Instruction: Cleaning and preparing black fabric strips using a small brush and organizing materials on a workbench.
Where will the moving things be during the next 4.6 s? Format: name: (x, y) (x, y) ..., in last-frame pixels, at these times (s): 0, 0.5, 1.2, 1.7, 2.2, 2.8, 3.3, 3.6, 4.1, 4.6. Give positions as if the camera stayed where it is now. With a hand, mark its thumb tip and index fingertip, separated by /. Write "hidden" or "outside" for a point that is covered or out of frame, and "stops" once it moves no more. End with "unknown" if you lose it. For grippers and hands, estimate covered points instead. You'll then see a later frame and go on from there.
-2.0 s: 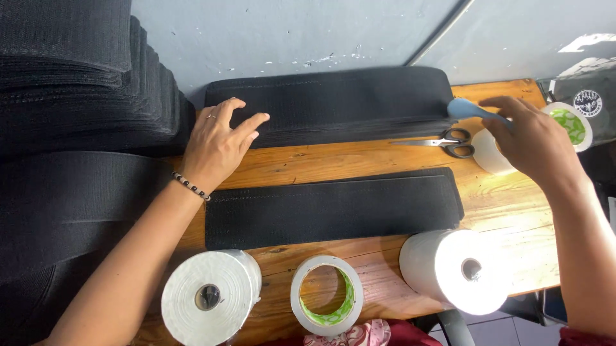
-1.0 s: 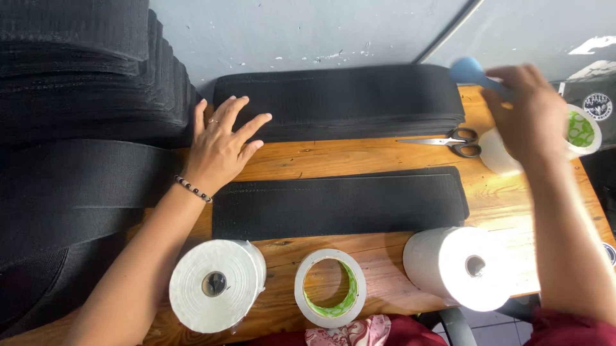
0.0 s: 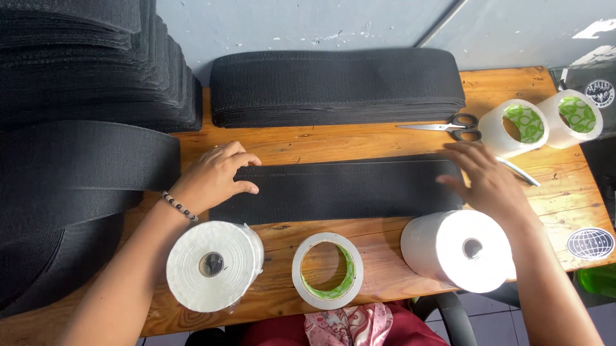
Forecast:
plain black fabric strip: (342, 191) (340, 191) (347, 166) (338, 127) (342, 84) (338, 78) stops
left hand: (256, 191)/(256, 167) (254, 191)/(254, 170) (220, 152)/(210, 145) (198, 123)/(176, 91) (224, 87)/(224, 62) (223, 84)/(226, 61) (245, 89)/(224, 63) (245, 88)/(228, 61) (214, 117)/(213, 91) (171, 273)/(215, 213)
right hand: (440, 180)/(442, 148) (439, 178)/(436, 164) (480, 158)/(488, 149) (485, 122)/(509, 103) (479, 68)/(478, 65) (465, 68)/(461, 66) (459, 69)/(461, 69) (460, 74)/(461, 70) (485, 207)/(461, 161) (468, 311)/(455, 238)

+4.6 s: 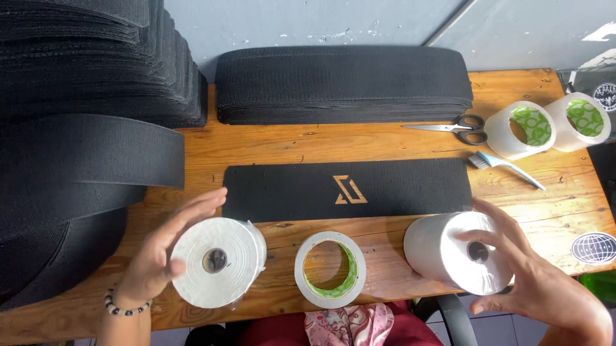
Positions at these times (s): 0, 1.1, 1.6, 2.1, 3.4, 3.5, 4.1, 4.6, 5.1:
black strip with cut-out logo: (347, 189) (347, 189) (347, 189) (347, 189) (347, 189) (347, 189) (350, 188) (339, 117) (338, 107)
white plastic film roll: (460, 251) (473, 36) (456, 49) (465, 49) stops
white plastic film roll: (218, 261) (216, 261) (220, 258) (207, 151) (281, 47) stops
left hand: (177, 267)/(220, 208) (178, 236)/(213, 213) (236, 301)/(186, 251) (240, 211)/(153, 156) (297, 179)/(294, 149) (289, 193)/(284, 154) (274, 188)/(270, 171) (265, 132)/(260, 130) (267, 122)/(273, 122)
right hand: (471, 312)/(459, 239) (464, 47)/(496, 11) (444, 66)/(484, 20) (478, 102)/(510, 76) (432, 153)/(430, 140) (416, 173)/(414, 149) (422, 180)/(426, 167) (411, 129)/(416, 124) (407, 121)/(400, 117)

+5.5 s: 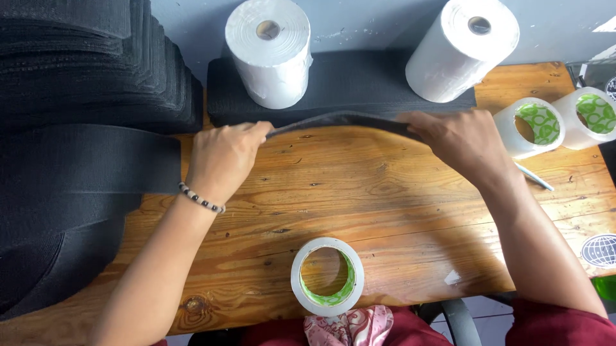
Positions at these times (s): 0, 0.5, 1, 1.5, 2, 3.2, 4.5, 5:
small blue brush: (531, 175) (531, 175) (531, 175) (493, 160) (401, 161) (444, 331) (466, 293) (383, 149)
black strip with cut-out logo: (337, 119) (344, 124) (330, 123) (323, 110) (319, 105) (314, 107) (326, 109) (318, 110)
left hand: (261, 134)/(265, 136) (274, 140)/(270, 134) (288, 137)/(286, 122) (280, 123)/(275, 104) (277, 112)/(273, 96) (275, 109)/(272, 96) (277, 111)/(275, 100) (264, 113)/(261, 102)
right hand: (413, 128)/(403, 116) (418, 124)/(413, 116) (465, 112)/(473, 96) (519, 163)/(490, 140) (408, 171)/(400, 141) (439, 288)/(426, 299) (477, 256)/(466, 253) (392, 152)/(385, 139)

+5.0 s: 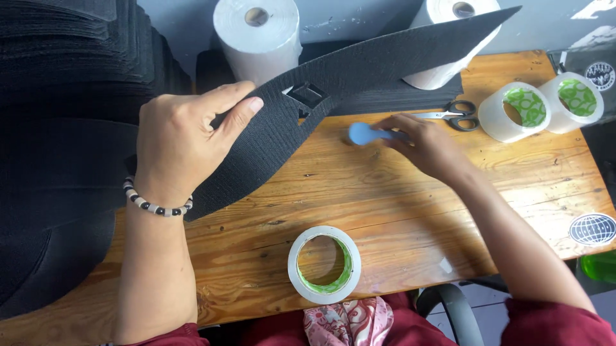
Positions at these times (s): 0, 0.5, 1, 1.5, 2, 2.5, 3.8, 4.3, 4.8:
small blue brush: (375, 135) (393, 154) (409, 171) (516, 148) (420, 138) (403, 128) (401, 121) (396, 120) (384, 125)
black strip with cut-out logo: (310, 96) (307, 89) (327, 96) (340, 142) (333, 159) (325, 154) (319, 167) stops
left hand: (255, 100)/(251, 90) (254, 102)/(253, 91) (270, 111)/(272, 97) (295, 144)/(296, 131) (297, 157)/(308, 139) (281, 146)/(304, 137) (275, 161)/(279, 131) (152, 204)/(122, 204) (137, 169)/(125, 184)
right hand: (384, 141)/(376, 129) (314, 137)/(312, 136) (420, 178)/(415, 177) (503, 166)/(509, 152) (427, 149)/(424, 136) (408, 139)/(410, 129) (405, 133)/(410, 110) (402, 132)/(402, 113) (390, 135)/(390, 114)

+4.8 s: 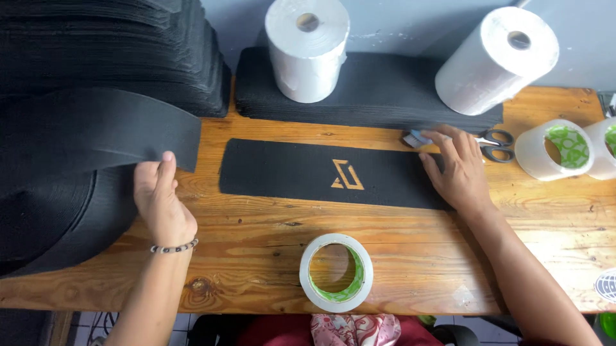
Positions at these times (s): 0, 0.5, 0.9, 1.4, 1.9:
long black webbing from coil: (114, 127) (117, 138) (79, 151) (107, 129) (115, 140)
left hand: (172, 150)/(159, 163) (201, 158)/(193, 190) (144, 162)/(159, 169) (85, 160)/(89, 166) (98, 170)/(98, 181)
right hand: (420, 152)/(424, 132) (258, 182)/(232, 137) (205, 155)/(185, 131) (240, 154)/(243, 102) (236, 127)/(234, 125)

